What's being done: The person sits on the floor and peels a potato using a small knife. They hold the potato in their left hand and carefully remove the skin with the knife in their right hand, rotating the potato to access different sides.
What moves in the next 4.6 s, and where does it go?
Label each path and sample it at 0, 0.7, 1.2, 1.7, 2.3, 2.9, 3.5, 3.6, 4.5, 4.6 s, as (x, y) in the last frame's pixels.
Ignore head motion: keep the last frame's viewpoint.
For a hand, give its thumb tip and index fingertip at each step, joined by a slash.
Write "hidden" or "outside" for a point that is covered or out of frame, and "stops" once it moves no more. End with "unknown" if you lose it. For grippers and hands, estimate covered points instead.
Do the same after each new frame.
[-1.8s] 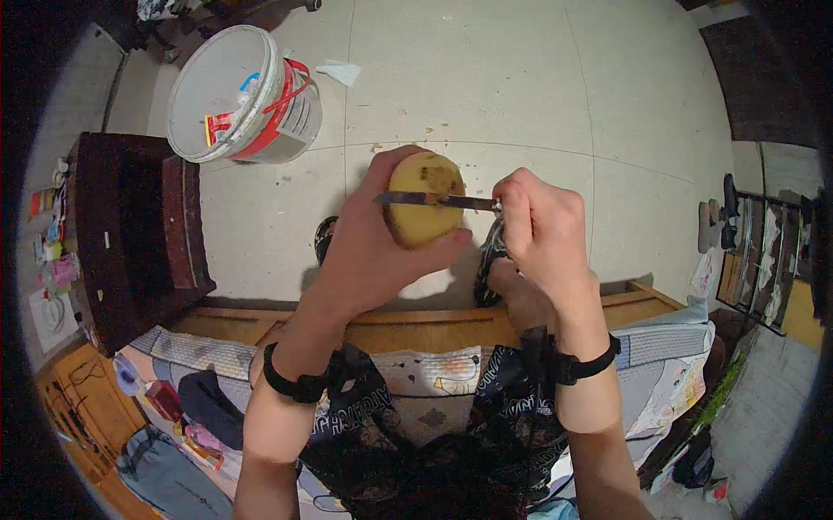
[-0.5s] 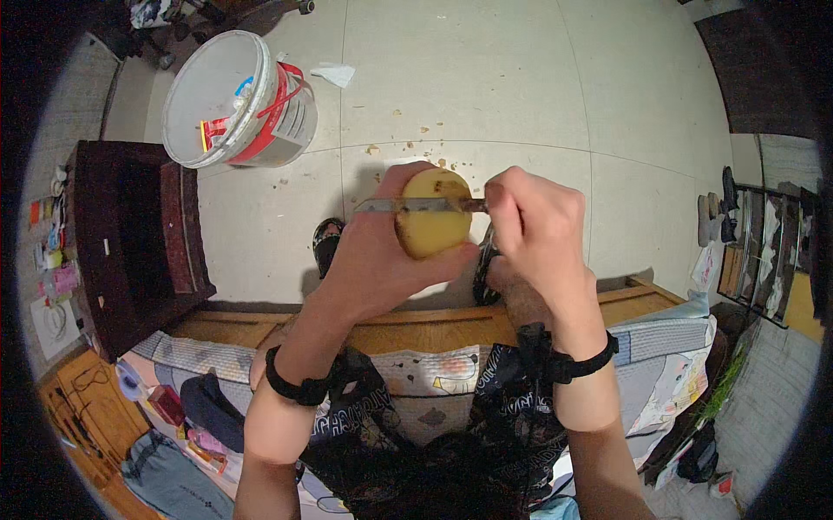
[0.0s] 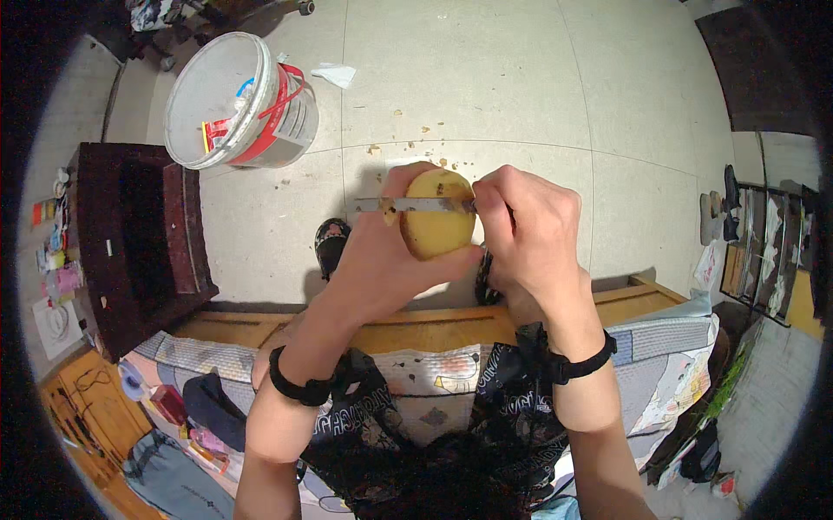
yellow potato: (437, 214) (438, 220) (438, 217) (435, 213) (428, 208) (420, 203) (435, 211) stops
small knife with red handle: (453, 205) (476, 174) (451, 207) (446, 206) (454, 195) (478, 178) (448, 220) (449, 217) (462, 210) (462, 209)
left hand: (477, 251)/(431, 173) (478, 260)/(426, 176) (473, 251)/(431, 174) (470, 246)/(424, 171) (465, 240)/(416, 165) (455, 239)/(407, 162) (457, 245)/(419, 167) (455, 245)/(420, 166) stops
right hand: (466, 190)/(493, 202) (505, 161)/(510, 190) (477, 185)/(496, 209) (475, 185)/(493, 208) (479, 177)/(498, 201) (504, 166)/(504, 196) (470, 191)/(494, 215) (472, 188)/(494, 213) (481, 183)/(502, 212) (481, 183)/(502, 210)

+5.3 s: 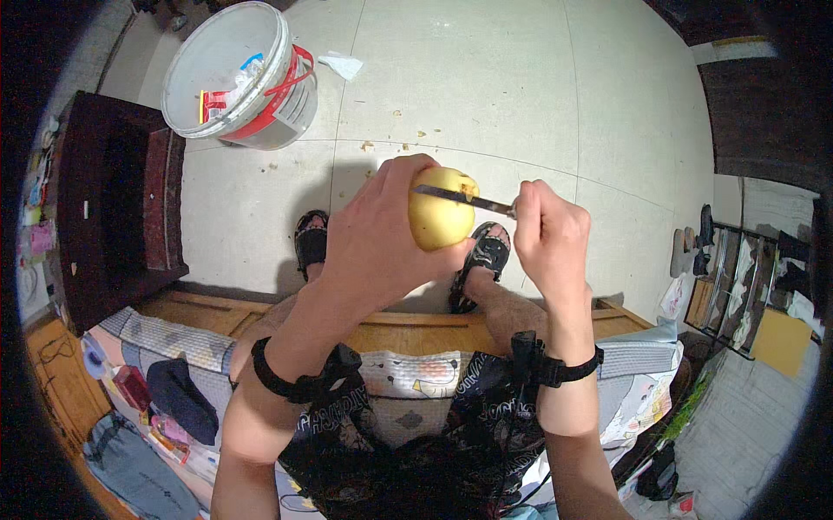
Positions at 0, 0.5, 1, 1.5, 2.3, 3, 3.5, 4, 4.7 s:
small knife with red handle: (492, 205) (480, 211) (475, 213) (490, 205) (494, 181) (510, 168) (490, 169) (510, 163) (516, 159)
left hand: (461, 243)/(421, 161) (460, 248)/(431, 164) (454, 247)/(435, 171) (448, 251)/(430, 172) (440, 249)/(437, 177) (435, 249)/(434, 178) (441, 235)/(415, 155) (475, 246)/(439, 162) (481, 252)/(454, 163)
right hand: (514, 184)/(523, 212) (502, 192)/(510, 217) (498, 192)/(508, 221) (513, 186)/(520, 212) (469, 213)/(474, 195) (491, 195)/(494, 197) (474, 198)/(478, 221) (517, 174)/(485, 218) (512, 173)/(495, 192)

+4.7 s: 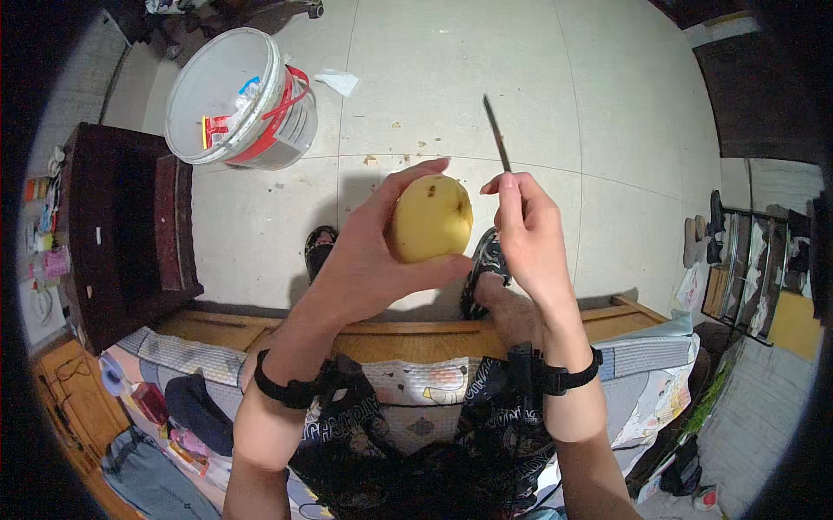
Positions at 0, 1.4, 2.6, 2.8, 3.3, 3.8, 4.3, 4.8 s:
yellow potato: (432, 217) (419, 200) (421, 207) (421, 208) (416, 203) (426, 210) (411, 202) (409, 201)
small knife with red handle: (505, 164) (479, 174) (463, 189) (463, 188) (461, 190) (462, 190) (465, 201) (459, 196)
left hand: (469, 260)/(440, 173) (447, 222)/(414, 171) (449, 239)/(415, 174) (448, 240)/(414, 172) (445, 234)/(413, 170) (453, 240)/(418, 175) (444, 227)/(408, 168) (440, 226)/(408, 170)
right hand: (502, 178)/(487, 198) (470, 199)/(472, 217) (473, 210)/(473, 217) (473, 209)/(474, 217) (468, 211)/(478, 222) (467, 213)/(479, 227) (473, 221)/(484, 235) (465, 217)/(481, 233)

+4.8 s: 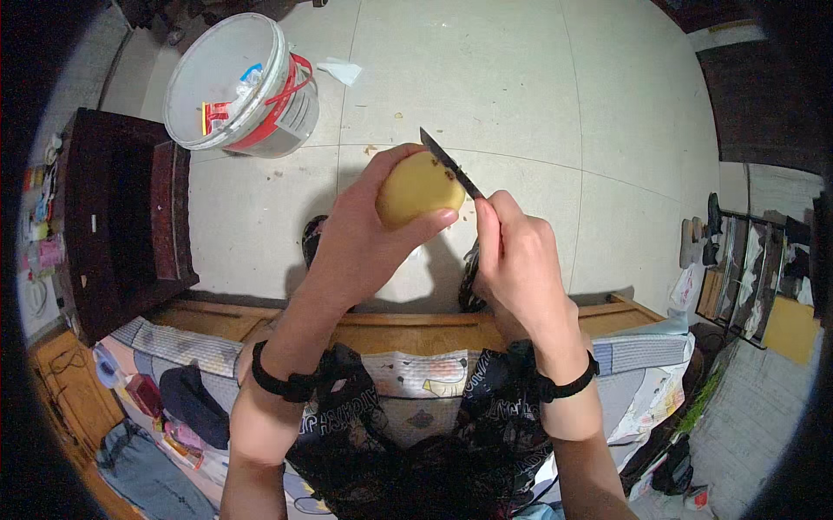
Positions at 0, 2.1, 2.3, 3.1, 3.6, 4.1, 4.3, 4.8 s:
yellow potato: (419, 188) (424, 187) (413, 181) (417, 191) (416, 197) (417, 200) (414, 199) (395, 174)
small knife with red handle: (469, 185) (455, 195) (459, 191) (459, 200) (454, 196) (462, 197) (467, 200) (473, 193)
left hand: (450, 214)/(418, 157) (453, 210)/(423, 153) (447, 206)/(407, 147) (449, 217)/(414, 153) (445, 222)/(412, 160) (444, 227)/(417, 168) (443, 222)/(410, 166) (426, 198)/(389, 141)
right hand: (475, 206)/(489, 223) (462, 212)/(473, 209) (466, 210)/(478, 209) (470, 217)/(482, 215) (469, 213)/(482, 207) (475, 212)/(489, 206) (480, 217)/(484, 209) (493, 213)/(498, 206)

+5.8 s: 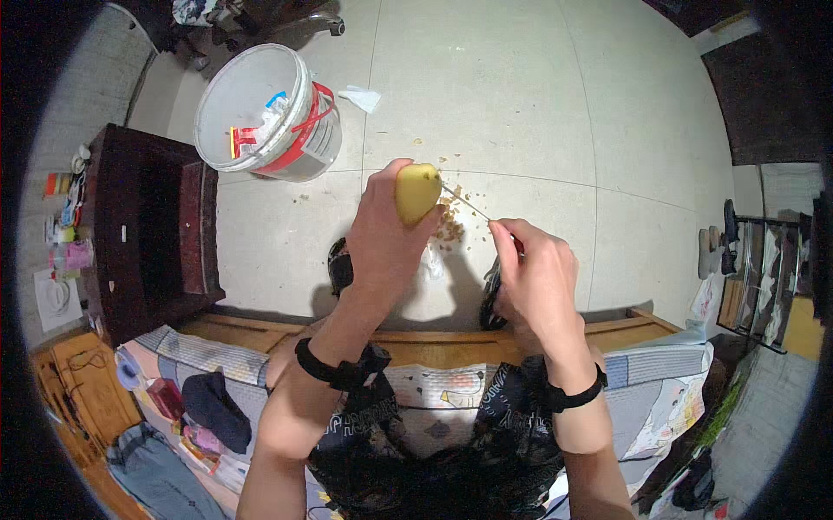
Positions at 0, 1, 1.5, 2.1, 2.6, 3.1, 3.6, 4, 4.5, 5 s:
yellow potato: (416, 194) (428, 196) (431, 202) (431, 198) (457, 221) (447, 210) (452, 213) stops
small knife with red handle: (480, 213) (494, 206) (499, 211) (499, 214) (497, 213) (514, 183) (507, 179) (484, 185) (475, 188) (482, 184)
left hand: (435, 212)/(406, 165) (447, 216)/(422, 169) (456, 228)/(435, 179) (455, 225)/(428, 169) (476, 245)/(454, 190) (463, 230)/(439, 171) (464, 235)/(447, 174) (451, 230)/(445, 171) (456, 233)/(445, 178) (460, 229)/(451, 176)
right hand: (496, 228)/(501, 230) (510, 220)/(514, 220) (515, 223)/(517, 219) (512, 228)/(515, 224) (521, 232)/(516, 227) (480, 224)/(504, 206) (482, 213)/(492, 203) stops

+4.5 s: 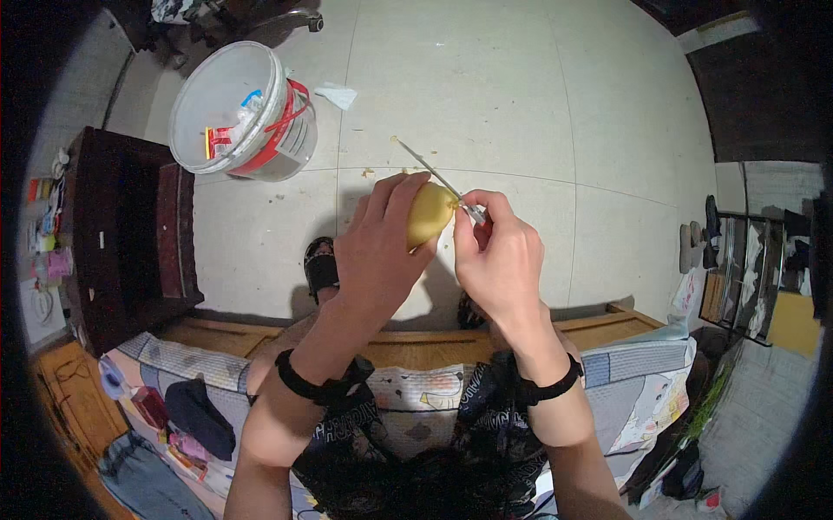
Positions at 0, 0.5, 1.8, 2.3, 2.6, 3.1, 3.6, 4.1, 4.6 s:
yellow potato: (428, 214) (433, 215) (432, 214) (427, 214) (431, 217) (424, 210) (404, 208) (406, 209) (415, 221)
small knife with red handle: (450, 188) (458, 184) (475, 185) (481, 179) (479, 179) (488, 179) (479, 209) (483, 205) (507, 185)
left hand: (431, 235)/(419, 179) (435, 231)/(425, 176) (443, 241)/(427, 175) (440, 239)/(423, 173) (443, 242)/(426, 175) (445, 230)/(418, 184) (419, 219)/(396, 170) (423, 217)/(401, 173) (429, 228)/(412, 185)
right hand: (461, 216)/(470, 202) (464, 215)/(471, 201) (471, 212)/(484, 201) (472, 212)/(482, 204) (480, 209)/(489, 197) (472, 210)/(489, 198) (487, 223)/(492, 214) (492, 220)/(498, 212) (515, 201)/(520, 194)

